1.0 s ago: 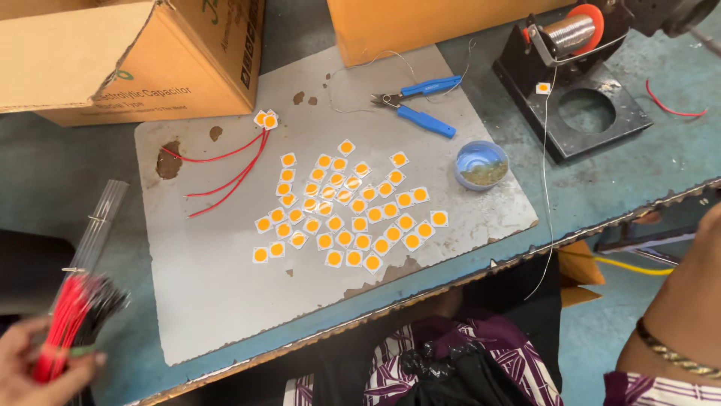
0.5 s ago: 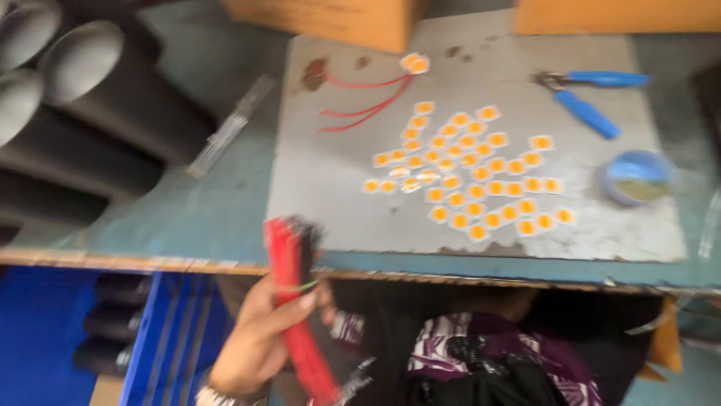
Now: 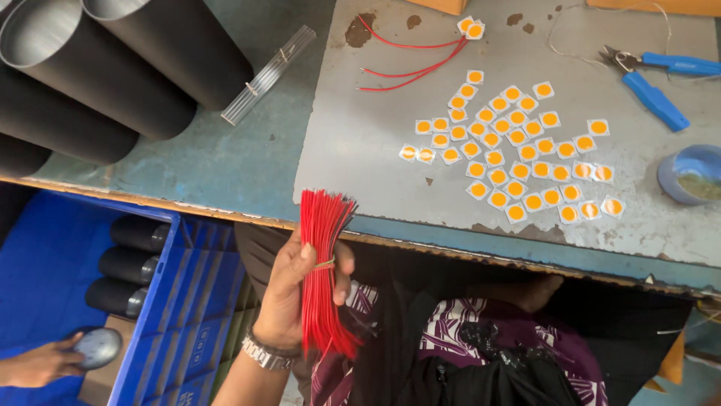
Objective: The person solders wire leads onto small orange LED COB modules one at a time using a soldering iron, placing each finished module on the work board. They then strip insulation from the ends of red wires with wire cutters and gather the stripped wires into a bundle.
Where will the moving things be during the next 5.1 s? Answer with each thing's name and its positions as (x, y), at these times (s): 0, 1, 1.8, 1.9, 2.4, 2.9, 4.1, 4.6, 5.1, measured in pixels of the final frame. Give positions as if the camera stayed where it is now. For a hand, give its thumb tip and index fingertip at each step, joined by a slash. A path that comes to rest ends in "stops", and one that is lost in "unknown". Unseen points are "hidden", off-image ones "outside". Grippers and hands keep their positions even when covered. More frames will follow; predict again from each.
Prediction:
banded bundle of red and black wires: (322, 268) (386, 286) (403, 301) (403, 302) (381, 305) (380, 303) (369, 300) (410, 264) hidden
small bunch of red wires: hidden hidden hidden hidden (425, 292) (430, 288) (428, 349) (591, 229) (687, 337)
left hand: (309, 244)/(335, 227) (394, 291)/(377, 244) (421, 328)/(411, 287) (420, 326)/(413, 293) (407, 314)/(400, 297) (411, 311)/(404, 291) (401, 301)/(400, 298) (427, 275)/(386, 226) unknown

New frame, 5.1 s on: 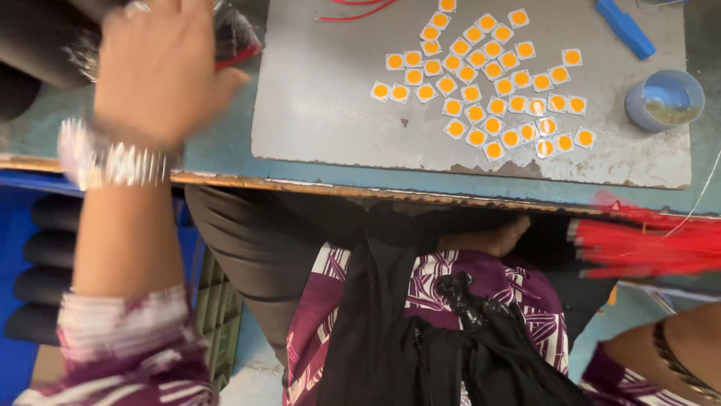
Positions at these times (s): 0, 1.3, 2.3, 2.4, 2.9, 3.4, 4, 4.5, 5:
small bunch of red wires: (659, 246) (556, 277) (635, 274) (617, 269) (559, 264) (558, 265) (484, 223) (436, 226) (460, 242)
blue-handled wire cutters: (622, 21) (622, 21) (622, 21) (622, 21) (622, 21) (622, 21) (622, 21) (624, 7) hidden
right hand: (684, 286)/(638, 286) (580, 276)/(564, 284) (633, 280)/(624, 254) (616, 272)/(605, 254) (552, 269)/(591, 233) (549, 268)/(570, 236) (573, 180)/(579, 181) (606, 51)/outside unknown

